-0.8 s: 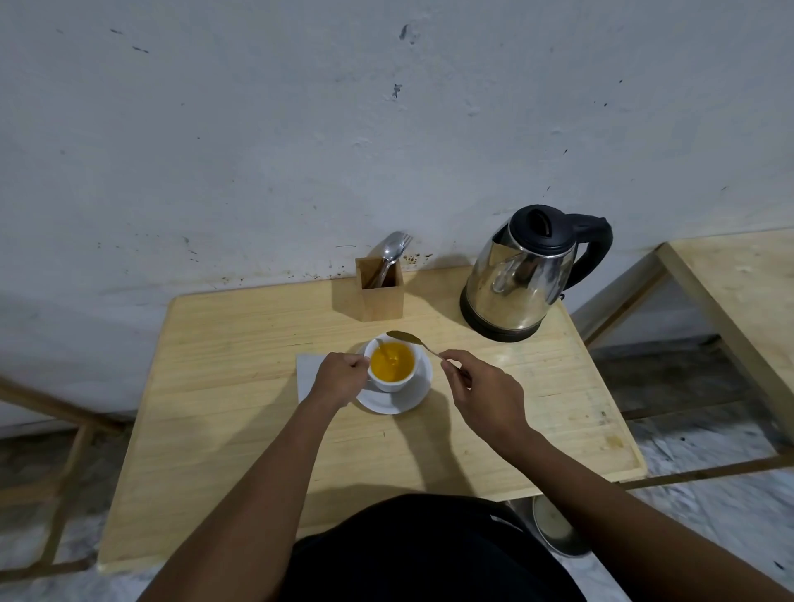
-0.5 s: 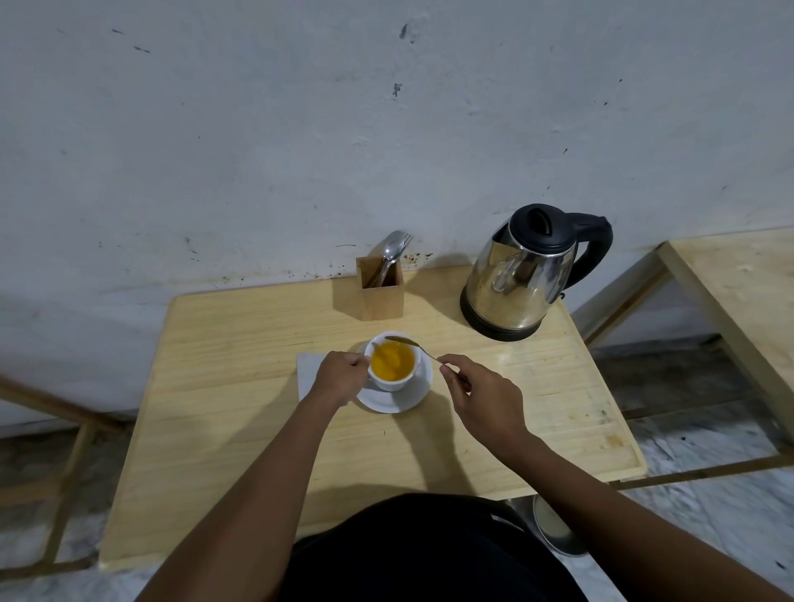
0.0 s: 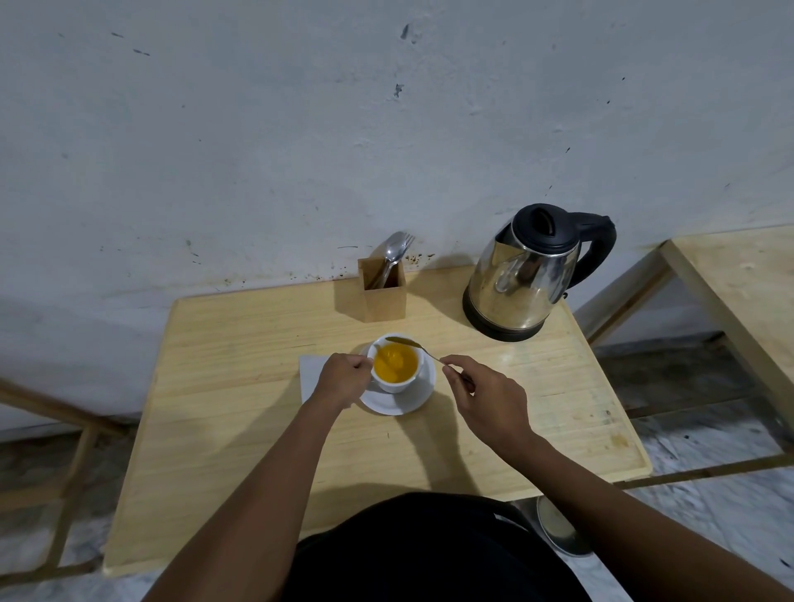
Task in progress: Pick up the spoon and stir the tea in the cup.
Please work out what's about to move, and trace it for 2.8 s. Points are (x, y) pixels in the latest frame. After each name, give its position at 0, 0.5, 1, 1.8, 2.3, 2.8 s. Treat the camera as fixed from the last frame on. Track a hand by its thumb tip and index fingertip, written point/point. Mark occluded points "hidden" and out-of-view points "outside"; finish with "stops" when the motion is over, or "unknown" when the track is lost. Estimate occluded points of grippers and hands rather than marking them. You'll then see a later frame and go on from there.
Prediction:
metal spoon: (429, 354) (434, 357) (466, 364) (456, 377) stops
right hand: (450, 369)/(444, 361) (460, 370)/(449, 375) (480, 378)/(470, 385) (462, 384)/(462, 389) (461, 386)/(460, 386) (460, 375)/(463, 377)

